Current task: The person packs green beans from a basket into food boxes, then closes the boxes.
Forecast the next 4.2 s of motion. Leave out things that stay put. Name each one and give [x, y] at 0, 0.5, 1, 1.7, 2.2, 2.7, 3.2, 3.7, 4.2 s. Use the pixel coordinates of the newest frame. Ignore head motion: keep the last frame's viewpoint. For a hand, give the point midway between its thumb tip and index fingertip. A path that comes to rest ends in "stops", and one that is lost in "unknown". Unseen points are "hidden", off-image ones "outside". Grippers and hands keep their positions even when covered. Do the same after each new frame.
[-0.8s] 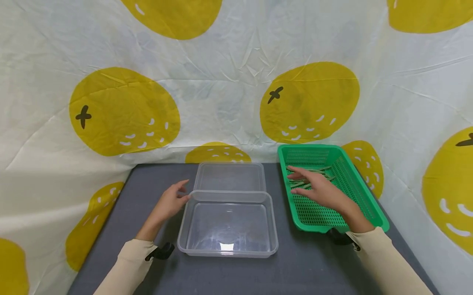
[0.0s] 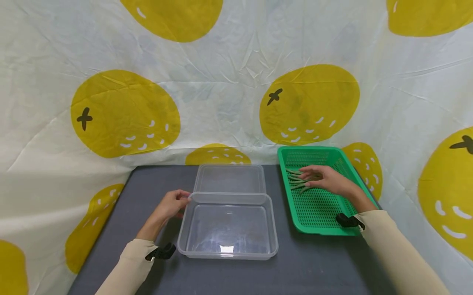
right hand: [308, 178] [313, 181] [317, 184] [322, 183] [324, 183] [325, 182] [326, 182] [325, 179] [321, 183]

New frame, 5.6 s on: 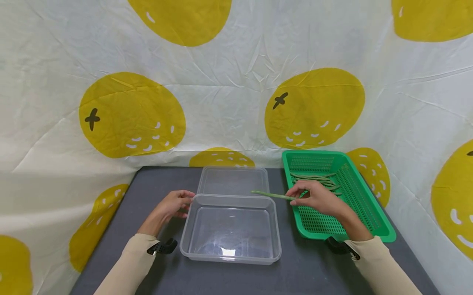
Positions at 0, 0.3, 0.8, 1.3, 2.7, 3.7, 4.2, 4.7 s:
green bean: [275, 196] [267, 199] [255, 206] [246, 209] [237, 228] stops
right hand: [294, 202] [286, 205] [276, 208] [266, 212] [287, 196] [314, 184] [322, 186] [325, 189]

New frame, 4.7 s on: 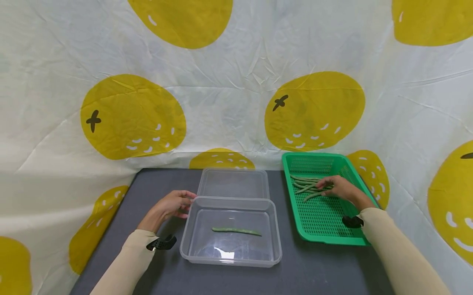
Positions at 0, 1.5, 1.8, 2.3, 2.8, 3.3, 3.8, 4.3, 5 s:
green bean: [321, 194] [322, 199] [319, 196] [317, 194] [315, 194] [314, 194] [310, 193] [296, 194] [282, 197]
right hand: [325, 191] [332, 198] [328, 197] [325, 196] [325, 197] [323, 195] [319, 196] [306, 198] [292, 202]

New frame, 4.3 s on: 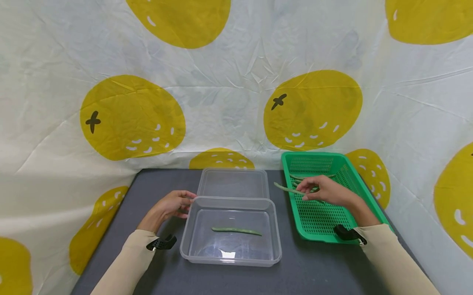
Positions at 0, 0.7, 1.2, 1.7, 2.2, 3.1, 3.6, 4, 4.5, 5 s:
green bean: [296, 192] [282, 196] [270, 201] [260, 207] [248, 210] [245, 225] stops
right hand: [306, 196] [291, 200] [279, 204] [267, 210] [257, 213] [267, 207] [277, 204] [287, 197] [304, 189] [314, 188]

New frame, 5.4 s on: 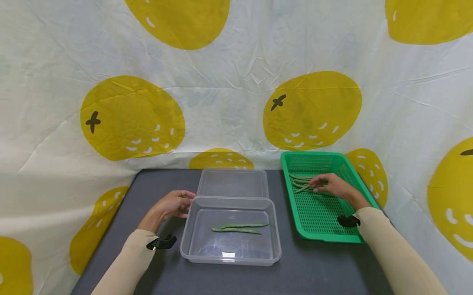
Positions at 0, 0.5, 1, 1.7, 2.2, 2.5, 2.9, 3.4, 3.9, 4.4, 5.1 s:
green bean: hidden [314, 186] [314, 186] [318, 187] [319, 188] [316, 185] [314, 182] [311, 181] [303, 181] [293, 184] [281, 192]
right hand: [318, 188] [320, 191] [324, 193] [328, 195] [327, 189] [325, 186] [325, 184] [322, 184] [314, 185] [304, 187] [289, 195]

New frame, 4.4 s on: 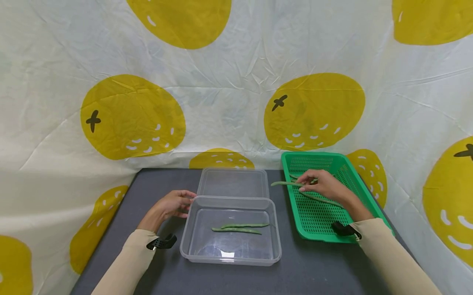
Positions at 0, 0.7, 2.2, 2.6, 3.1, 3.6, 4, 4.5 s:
green bean: [293, 184] [282, 192] [250, 209] [252, 249] stops
right hand: [305, 188] [290, 195] [262, 212] [260, 217] [278, 208] [295, 195] [309, 192] [322, 192]

